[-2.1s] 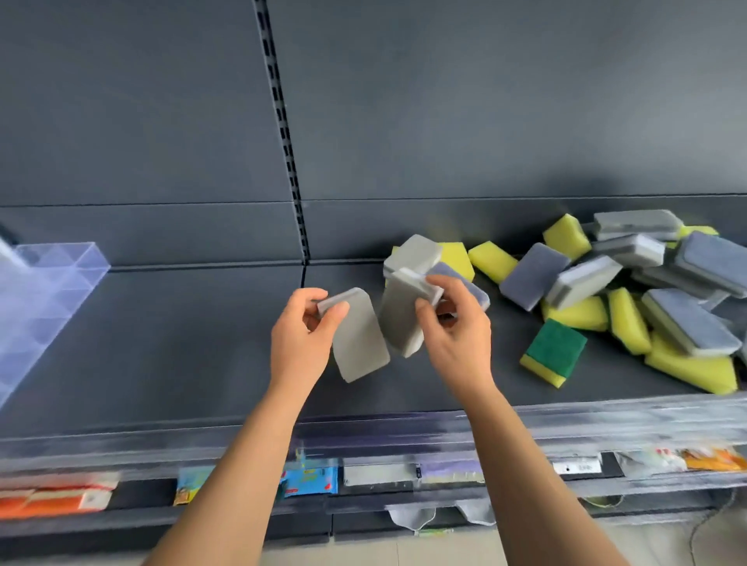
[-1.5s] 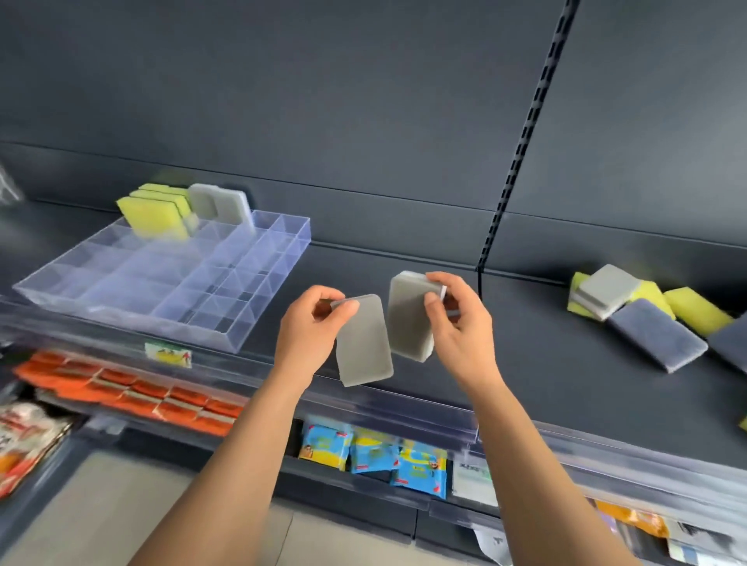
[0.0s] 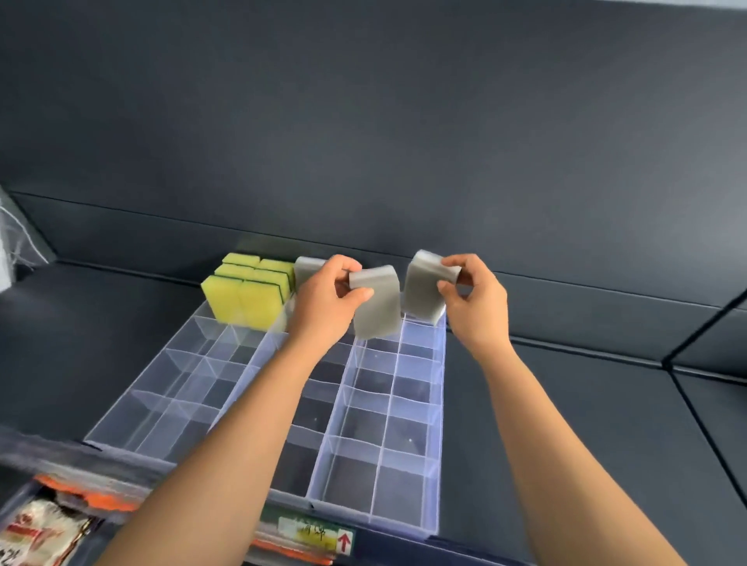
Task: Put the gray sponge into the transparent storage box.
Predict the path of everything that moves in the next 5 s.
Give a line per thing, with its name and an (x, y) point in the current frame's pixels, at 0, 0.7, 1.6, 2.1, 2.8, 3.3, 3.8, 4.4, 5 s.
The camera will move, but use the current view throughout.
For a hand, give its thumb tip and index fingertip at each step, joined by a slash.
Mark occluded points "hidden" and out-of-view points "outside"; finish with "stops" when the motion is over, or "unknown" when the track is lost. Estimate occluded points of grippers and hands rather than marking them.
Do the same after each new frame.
gray sponge: (376, 302) (390, 283) (393, 291) stops
gray sponge: (427, 287) (431, 290) (427, 307) (424, 304) (424, 304) (421, 301) (431, 303) stops
left hand: (368, 292)/(363, 273) (380, 275)/(383, 257) (377, 279)/(385, 263) (382, 278)/(384, 270) (352, 298)/(343, 267) (319, 290)/(323, 264) (304, 274)/(312, 274) (309, 277)/(319, 264) (463, 371)/(477, 351)
right hand: (446, 282)/(442, 266) (450, 281)/(441, 267) (449, 301)/(440, 286) (440, 298)/(433, 287) (441, 302)/(434, 286) (419, 299)/(416, 286) (364, 282)/(356, 271) (371, 294)/(367, 276) (556, 411)/(566, 378)

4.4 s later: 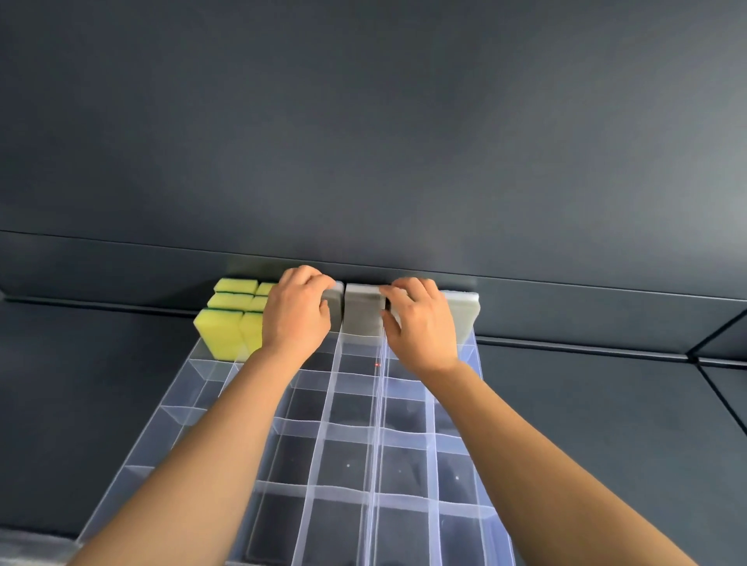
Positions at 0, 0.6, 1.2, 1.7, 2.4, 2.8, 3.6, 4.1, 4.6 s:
gray sponge: hidden outside outside outside outside outside outside outside (317, 443)
gray sponge: hidden outside outside outside outside outside outside outside (399, 392)
left hand: (320, 301)/(329, 285) (509, 397)/(521, 372) outside outside outside outside outside outside (276, 436)/(269, 399)
right hand: (393, 315)/(387, 295) (613, 432)/(619, 394) outside outside outside outside outside (570, 530)/(561, 495) (404, 354)/(405, 328)

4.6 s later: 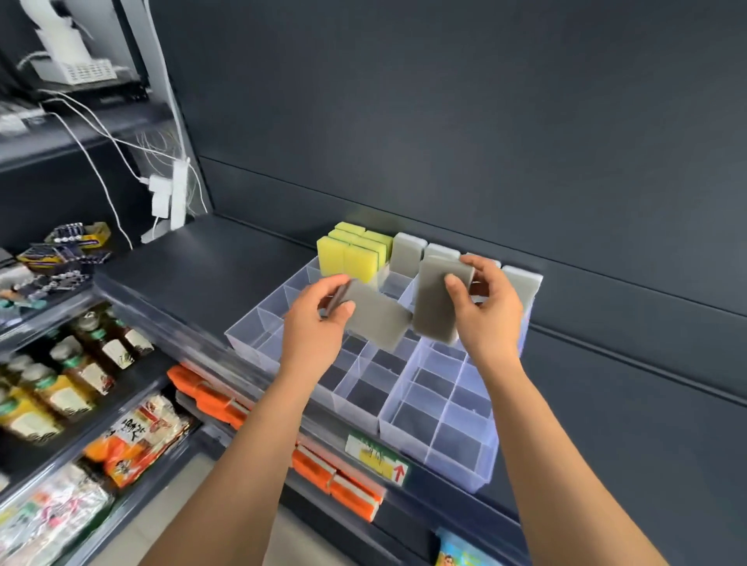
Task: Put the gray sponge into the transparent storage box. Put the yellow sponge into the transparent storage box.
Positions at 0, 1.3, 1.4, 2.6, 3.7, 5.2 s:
gray sponge: (373, 315) (393, 263) (395, 269) (389, 271) stops
gray sponge: (440, 299) (423, 286) (423, 287) hidden hidden hidden
left hand: (349, 302)/(353, 275) (382, 247)/(405, 241) (386, 252)/(410, 247) (429, 294)/(444, 273) outside outside
right hand: (452, 276)/(459, 258) (442, 288)/(440, 276) (443, 289)/(440, 274) (476, 331)/(497, 302) outside outside

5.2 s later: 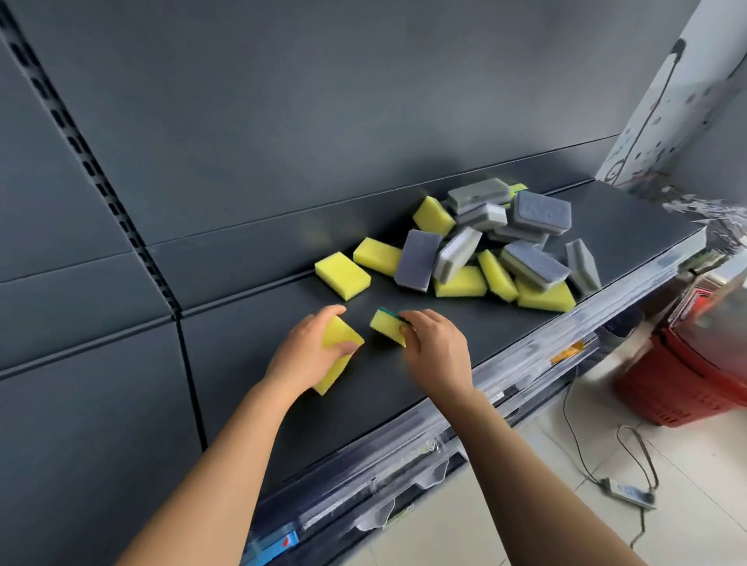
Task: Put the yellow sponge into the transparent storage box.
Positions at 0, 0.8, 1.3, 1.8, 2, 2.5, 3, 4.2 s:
yellow sponge with green pad: (336, 351) outside outside hidden hidden hidden hidden hidden
yellow sponge with green pad: (391, 326) (59, 556) hidden hidden hidden hidden outside outside
left hand: (355, 342)/(344, 310) (52, 524)/(53, 513) outside unknown
right hand: (409, 326)/(401, 315) (130, 450)/(121, 422) outside unknown

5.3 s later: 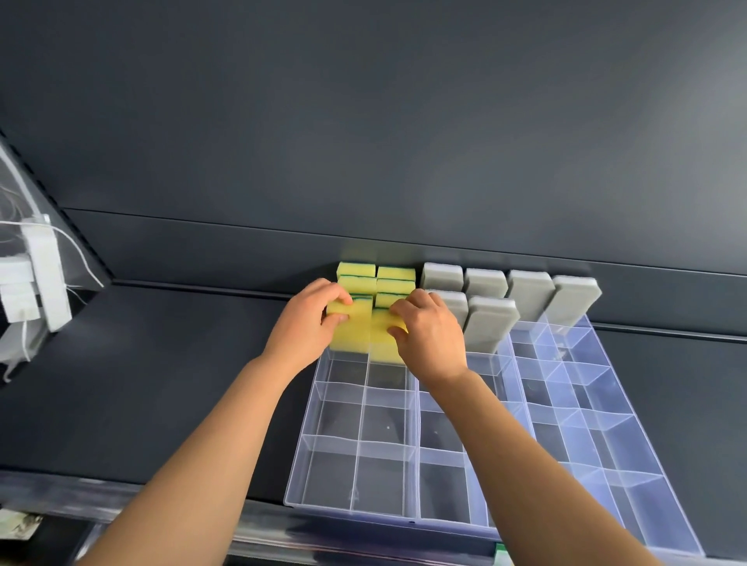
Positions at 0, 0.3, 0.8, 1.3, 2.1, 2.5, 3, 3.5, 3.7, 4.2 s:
left hand: (343, 313)/(348, 306) (343, 327)/(350, 316) (386, 330)/(396, 312) (601, 439)/(623, 414) outside outside outside outside outside outside
right hand: (395, 324)/(394, 309) (402, 348)/(400, 338) (449, 358)/(452, 330) (736, 510)/outside outside outside outside outside outside outside

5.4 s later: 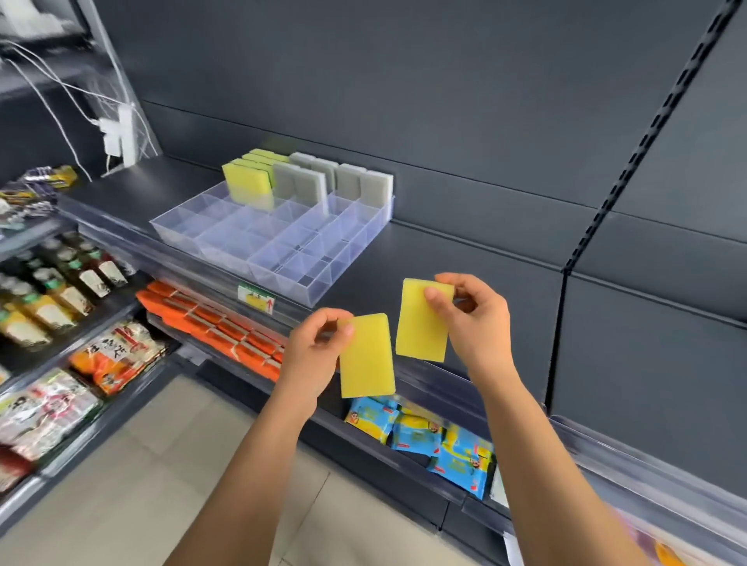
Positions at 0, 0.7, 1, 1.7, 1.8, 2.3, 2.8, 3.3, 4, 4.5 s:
yellow sponge with green pad: (366, 355) (236, 268) (222, 224) (199, 176) (201, 175) (212, 170) (225, 185) stops
yellow sponge with green pad: (424, 319) (281, 240) (262, 202) (251, 185) (253, 189) (262, 204) (263, 204) (265, 206) (262, 195) (262, 195)
left hand: (351, 324)/(356, 319) (219, 245)/(219, 239) (204, 204)/(207, 200) (192, 163)/(189, 153) (195, 162)/(192, 152) (211, 163)/(210, 145) (220, 180)/(226, 171) (229, 187)/(228, 175) (252, 198)/(261, 182) (328, 271)/(344, 253)
right hand: (428, 287)/(434, 280) (274, 210)/(279, 204) (253, 172)/(257, 166) (240, 159)/(248, 154) (244, 166)/(250, 160) (253, 189)/(258, 184) (249, 192)/(258, 184) (251, 192)/(257, 182) (281, 214)/(299, 198) (370, 313)/(396, 296)

